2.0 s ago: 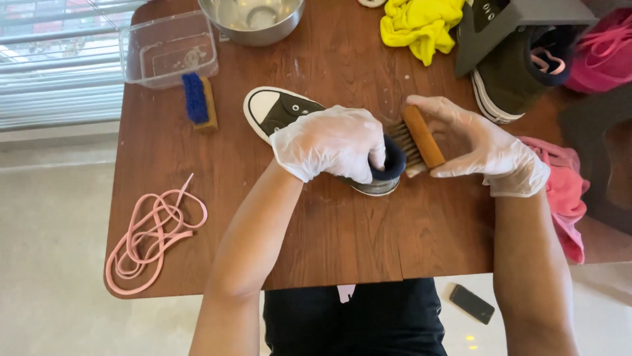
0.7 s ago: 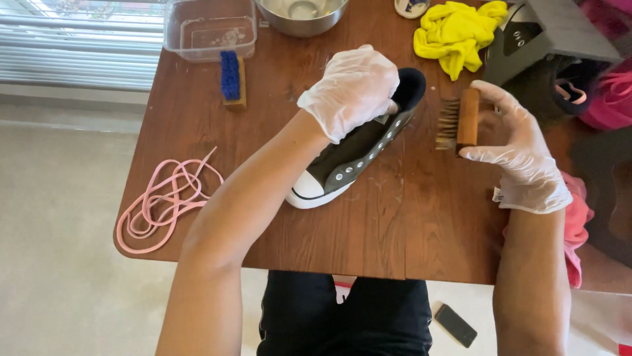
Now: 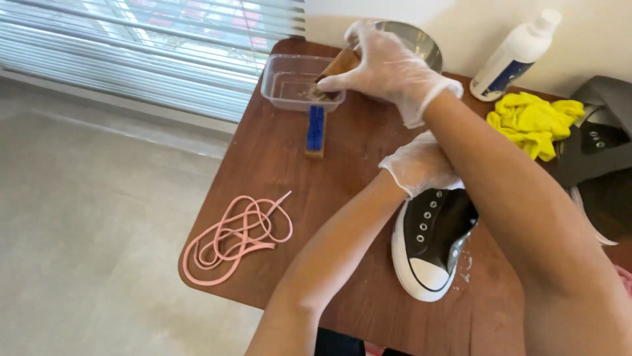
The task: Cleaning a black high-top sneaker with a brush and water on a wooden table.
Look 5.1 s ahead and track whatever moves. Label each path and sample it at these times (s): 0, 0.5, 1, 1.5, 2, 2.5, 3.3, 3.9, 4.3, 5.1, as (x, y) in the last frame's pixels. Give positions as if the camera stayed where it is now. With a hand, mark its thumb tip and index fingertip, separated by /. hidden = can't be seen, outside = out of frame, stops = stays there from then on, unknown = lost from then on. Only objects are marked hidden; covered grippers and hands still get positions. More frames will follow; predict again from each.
black sneaker with white toe cap: (437, 222) (459, 236) (462, 231) (459, 222) (469, 226) (490, 245) (503, 237) (503, 244) (503, 243) (515, 251)
wooden brush with brown bristles: (337, 71) (340, 85) (348, 82) (362, 42) (512, 81) (543, 229) (516, 249) (525, 266) (519, 248) (522, 211)
left hand: (451, 169)/(459, 154) (444, 161)/(451, 145) (432, 168)/(438, 154) (455, 160)/(461, 148) (501, 186)/(491, 184) (526, 194)/(514, 190) (504, 175)/(511, 177) (528, 196)/(521, 198) (527, 194)/(516, 194) (588, 172)/(533, 181)
right hand: (320, 90)/(347, 44) (323, 95)/(359, 77) (332, 93)/(365, 75) (362, 21)/(382, 47) (574, 73)/(514, 81) (524, 266)/(574, 222) (514, 289)/(514, 209) (526, 306)/(526, 229) (528, 285)/(508, 216) (509, 234)/(553, 192)

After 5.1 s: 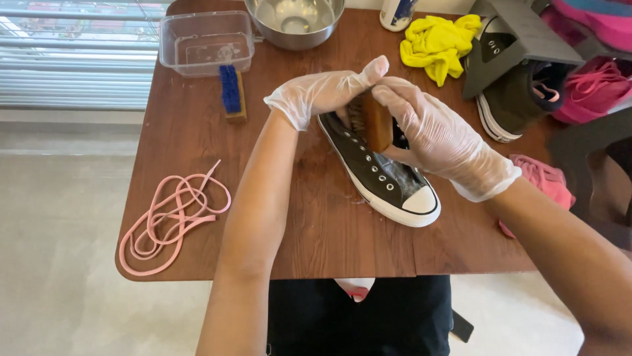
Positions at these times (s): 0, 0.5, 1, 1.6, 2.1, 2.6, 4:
black sneaker with white toe cap: (375, 160) (370, 160) (379, 152) (378, 152) (376, 151) (387, 171) (382, 142)
wooden brush with brown bristles: (372, 121) (375, 124) (407, 110) (411, 169) (427, 185) (490, 163) (417, 150)
left hand: (383, 59)/(386, 91) (375, 58)/(382, 106) (404, 84)/(362, 108) (401, 82)/(355, 105) (396, 97)/(373, 98) (373, 183)/(312, 144) (349, 169)/(330, 163)
right hand: (378, 148)/(380, 92) (378, 148)/(377, 91) (400, 138)/(419, 74) (420, 194)/(386, 140) (435, 220)/(411, 159) (483, 204)/(517, 127) (391, 181)/(433, 131)

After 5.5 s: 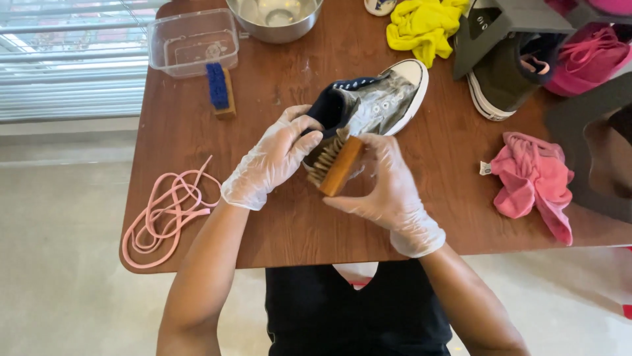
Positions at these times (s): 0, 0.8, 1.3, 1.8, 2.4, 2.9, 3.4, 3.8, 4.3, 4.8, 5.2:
wooden brush with brown bristles: (336, 164) (421, 89) (411, 96) (406, 110) (410, 115) (369, 154) (394, 152) (387, 162) (392, 160) (356, 185) (376, 175)
left hand: (319, 136)/(321, 133) (324, 142)/(325, 149) (327, 143)/(326, 145) (330, 149)/(327, 142) (327, 160)/(336, 129) (334, 166)/(343, 124) (342, 164)/(351, 127) (336, 155)/(347, 131) (336, 155)/(346, 137) stops
right hand: (321, 206)/(357, 138) (398, 110)/(446, 66) (390, 116)/(428, 74) (389, 138)/(427, 88) (392, 144)/(437, 93) (350, 199)/(391, 128) (359, 186)/(412, 128) (359, 192)/(424, 146) (366, 184)/(432, 146) (336, 220)/(395, 162) (344, 210)/(400, 151)

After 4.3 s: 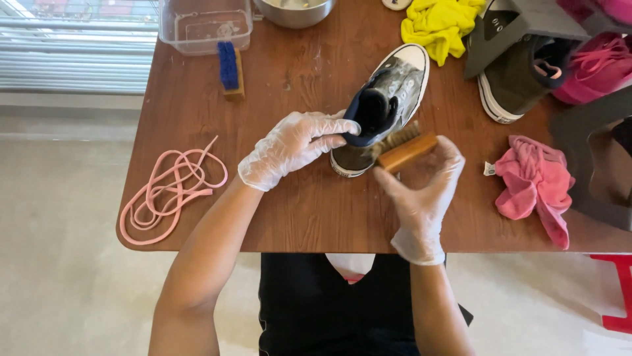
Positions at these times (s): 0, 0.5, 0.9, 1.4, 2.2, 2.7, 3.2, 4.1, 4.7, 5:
wooden brush with brown bristles: (404, 150) (365, 173) (386, 165) (433, 94) (377, 164) (365, 168) (385, 156) (351, 173) (365, 163) (402, 148)
left hand: (347, 142)/(358, 125) (348, 144)/(358, 130) (348, 144)/(357, 129) (340, 144)/(344, 129) (351, 147)/(344, 128) (348, 142)/(348, 132) stops
right hand: (375, 173)/(444, 139) (343, 207)/(406, 153) (351, 198)/(411, 143) (407, 120)/(459, 72) (348, 195)/(413, 145) (337, 205)/(399, 154) (350, 179)/(425, 143) (335, 216)/(381, 142) (335, 196)/(400, 150) (357, 171)/(434, 136)

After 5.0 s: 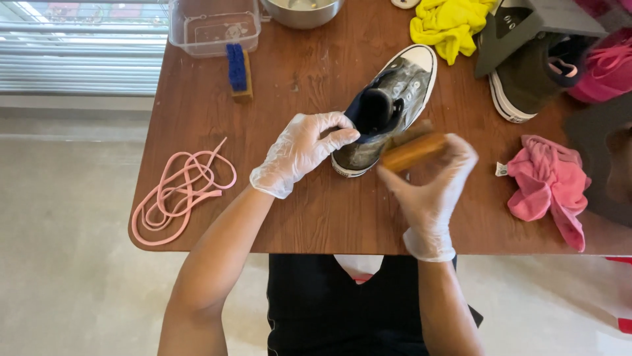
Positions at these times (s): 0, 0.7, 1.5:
wooden brush with brown bristles: (412, 149) (388, 159) (454, 87)
right hand: (367, 173)/(445, 138) (353, 188)/(429, 144) (428, 107)/(485, 67)

